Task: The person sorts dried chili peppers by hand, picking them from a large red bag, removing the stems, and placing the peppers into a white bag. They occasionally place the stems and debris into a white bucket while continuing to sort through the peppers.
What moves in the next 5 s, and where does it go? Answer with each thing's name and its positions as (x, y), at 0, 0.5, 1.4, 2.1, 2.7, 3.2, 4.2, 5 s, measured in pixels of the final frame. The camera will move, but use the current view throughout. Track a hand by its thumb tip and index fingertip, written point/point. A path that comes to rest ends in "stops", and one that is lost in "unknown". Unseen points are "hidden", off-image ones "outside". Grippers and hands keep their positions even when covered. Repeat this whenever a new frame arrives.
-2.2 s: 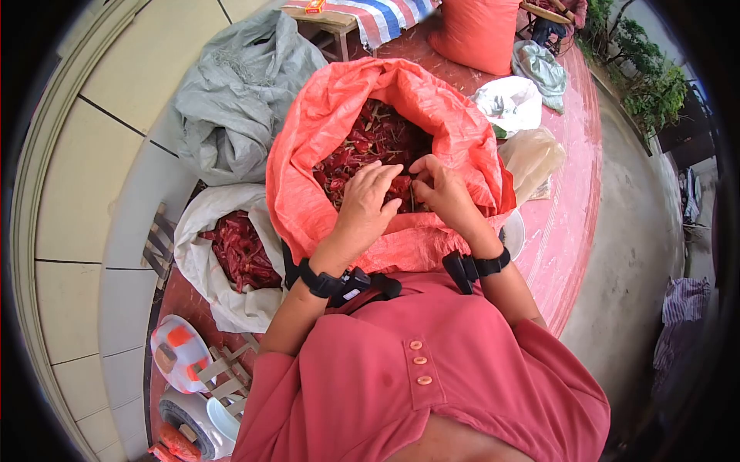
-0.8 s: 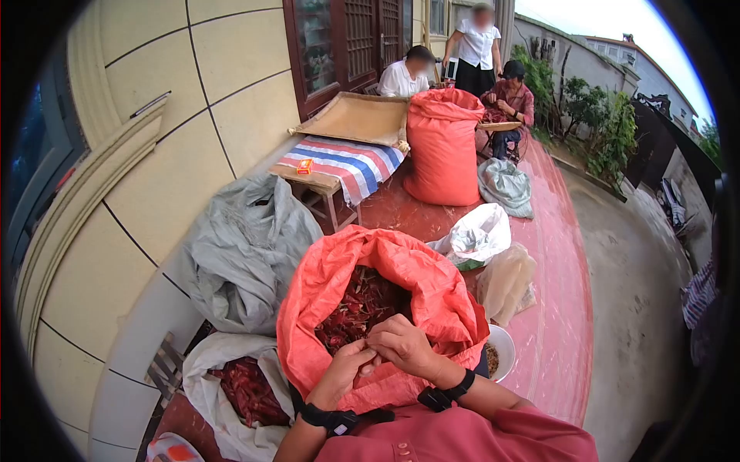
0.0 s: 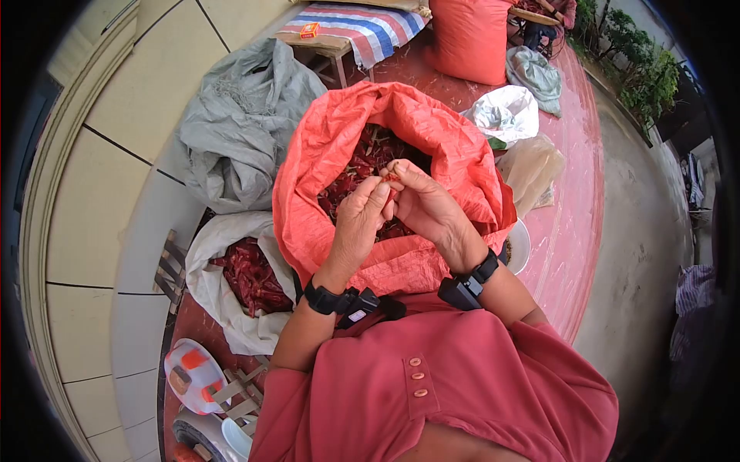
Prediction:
dried red chili pepper: (390, 182) (348, 215) hidden hidden hidden hidden hidden hidden
dried red chili pepper: hidden hidden hidden (392, 214) (382, 214) (378, 218) (236, 263) hidden
short chili stem: (390, 173) (453, 168) hidden hidden hidden hidden hidden hidden
left hand: (385, 184)/(398, 193) (343, 212)/(350, 199) (335, 229)/(341, 220) (394, 223)/(397, 197) (389, 214)/(387, 199) (387, 219)/(388, 222) (239, 260)/(231, 250) (371, 231)/(370, 219)
right hand: (404, 167)/(393, 172) (463, 169)/(457, 167) (379, 230)/(374, 223) (401, 200)/(391, 195) (391, 208)/(391, 205) (383, 214)/(388, 213) (545, 226)/(542, 210) (407, 206)/(405, 208)

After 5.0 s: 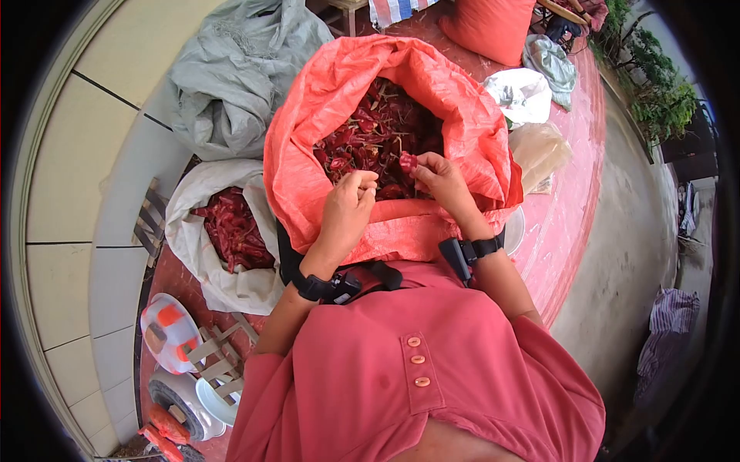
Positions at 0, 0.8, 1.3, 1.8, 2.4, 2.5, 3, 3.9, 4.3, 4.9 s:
dried red chili pepper: (408, 163) (382, 173) (387, 179) (389, 177) (218, 211) hidden hidden hidden hidden hidden
left hand: (373, 189)/(372, 176) (393, 181)/(376, 138) (394, 186)/(393, 176) (395, 181)/(395, 191) (223, 213)/(214, 200) (221, 229)/(206, 214) (396, 236)/(400, 219) (393, 212)/(396, 206) (389, 204)/(380, 186) (389, 197)/(384, 171)
right hand: (413, 167)/(411, 170) (402, 167)/(398, 163) (406, 166)/(401, 164) (404, 169)/(397, 167) (537, 194)/(539, 188) (539, 198)/(540, 193) (428, 238)/(431, 237) (434, 182)/(426, 174) (402, 190)/(403, 176) (399, 189)/(396, 179)

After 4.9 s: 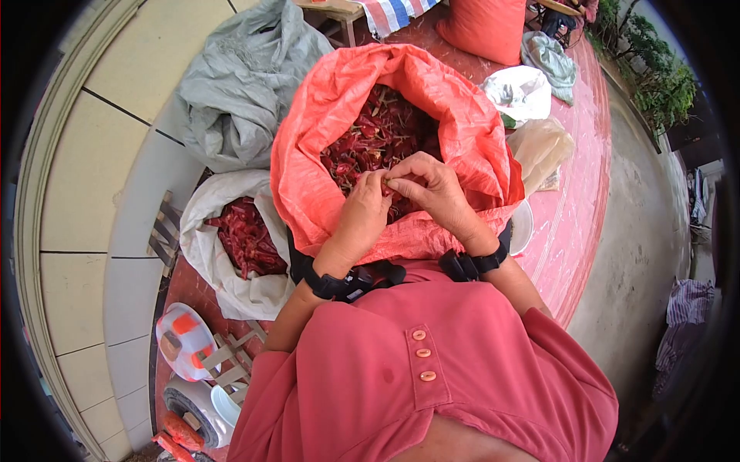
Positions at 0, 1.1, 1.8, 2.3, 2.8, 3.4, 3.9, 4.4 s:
dried red chili pepper: (386, 185) (389, 191) (380, 193) (231, 227) hidden hidden hidden hidden
plump dried red chili peppers: hidden hidden hidden hidden hidden (386, 155) (384, 166) (385, 171)
long pale chili stalk: hidden hidden hidden hidden hidden (393, 139) (401, 141) (408, 134)
left hand: (390, 195)/(384, 171) (395, 199)/(384, 202) (379, 193)/(373, 198) (236, 227)/(227, 215) (294, 189)/(289, 167) (386, 166)/(369, 149) (386, 171)/(383, 158) (389, 179)/(379, 163)
right hand: (397, 186)/(393, 176) (399, 178)/(400, 181) (395, 193)/(398, 188) (536, 198)/(535, 192) (369, 203)/(375, 188) (416, 160)/(412, 154) (396, 178)/(393, 154) (395, 166)/(390, 164)

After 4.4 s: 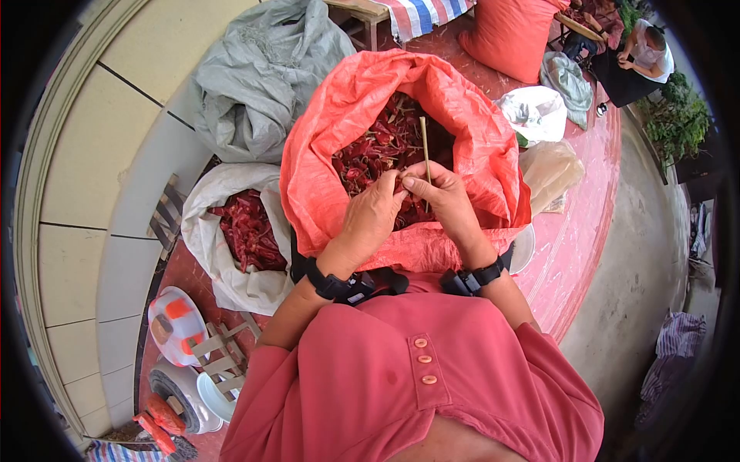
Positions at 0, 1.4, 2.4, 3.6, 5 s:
plump dried red chili peppers: (398, 184) (397, 197) (396, 213) (238, 225) hidden
long pale chili stalk: (425, 150) (461, 148) (398, 218) hidden hidden
left hand: (402, 192)/(393, 174) (414, 207)/(401, 180) (413, 216)/(413, 207) (249, 226)/(233, 216) (417, 200)/(424, 192)
right hand: (409, 181)/(404, 178) (446, 163)/(437, 159) (422, 203)/(426, 193) (529, 244)/(541, 238) (433, 204)/(438, 177)

